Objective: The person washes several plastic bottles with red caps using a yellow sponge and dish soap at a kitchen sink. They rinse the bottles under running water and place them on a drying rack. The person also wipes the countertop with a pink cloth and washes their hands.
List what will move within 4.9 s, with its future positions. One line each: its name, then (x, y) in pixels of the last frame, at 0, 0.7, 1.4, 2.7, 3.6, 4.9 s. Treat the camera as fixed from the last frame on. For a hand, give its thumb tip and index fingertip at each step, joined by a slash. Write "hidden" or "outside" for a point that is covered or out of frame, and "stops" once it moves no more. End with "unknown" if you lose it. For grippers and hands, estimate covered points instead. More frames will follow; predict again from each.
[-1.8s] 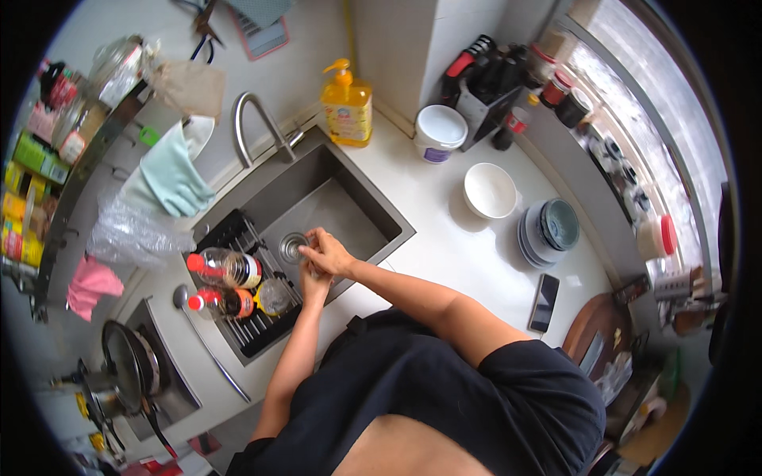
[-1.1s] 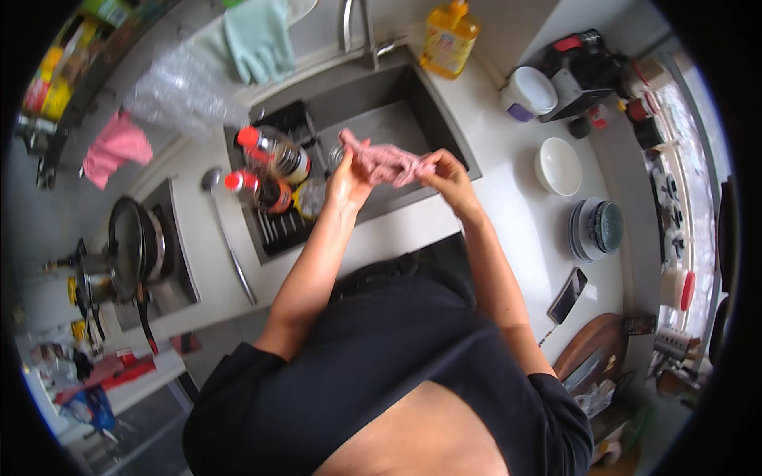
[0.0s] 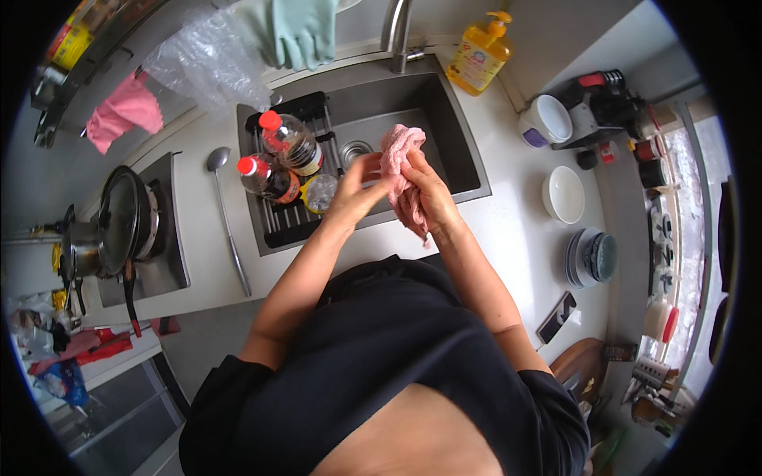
pink cleaning cloth: (405, 176) (388, 162) (447, 165) (435, 62) (415, 141) (329, 178)
left hand: (394, 179)/(388, 160) (392, 150)/(398, 143) (428, 173)/(425, 129) (433, 38)/(415, 22) (410, 103)/(427, 112) (286, 149)/(310, 137)
right hand: (407, 164)/(396, 142) (462, 185)/(455, 176) (402, 173)/(413, 165) (477, 185)/(466, 179) (440, 160)/(436, 152) (378, 177)/(374, 175)

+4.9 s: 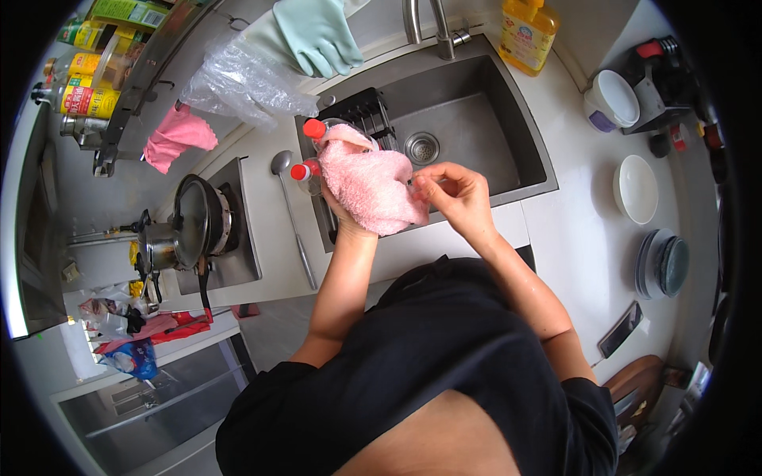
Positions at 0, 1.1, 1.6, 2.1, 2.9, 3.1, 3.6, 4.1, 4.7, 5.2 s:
pink cleaning cloth: (371, 184) (445, 170) (588, 147) (559, 139) (523, 54) (515, 53) (497, 68) (563, 197) (566, 223) (575, 192)
yellow dish soap pump bottle: (527, 35) (527, 35) (527, 35) (525, 31) (477, 120) (467, 133) (502, 79) (526, 23) (517, 4) (533, 9)
left hand: (326, 160)/(348, 145) (478, 207)/(474, 172) (528, 154)/(534, 142) (520, 40)/outside (475, 129)/(466, 86) (467, 145)/(457, 101) (499, 100)/(492, 46) (523, 24)/outside (524, 13)/outside (392, 214)/(386, 202)
right hand: (422, 179)/(418, 177) (468, 156)/(437, 177) (562, 164)/(576, 138) (529, 131)/(558, 112) (504, 36)/(525, 31) (491, 39)/(511, 30) (478, 82)/(467, 68) (540, 207)/(546, 184) (538, 231)/(556, 207) (554, 188)/(566, 166)

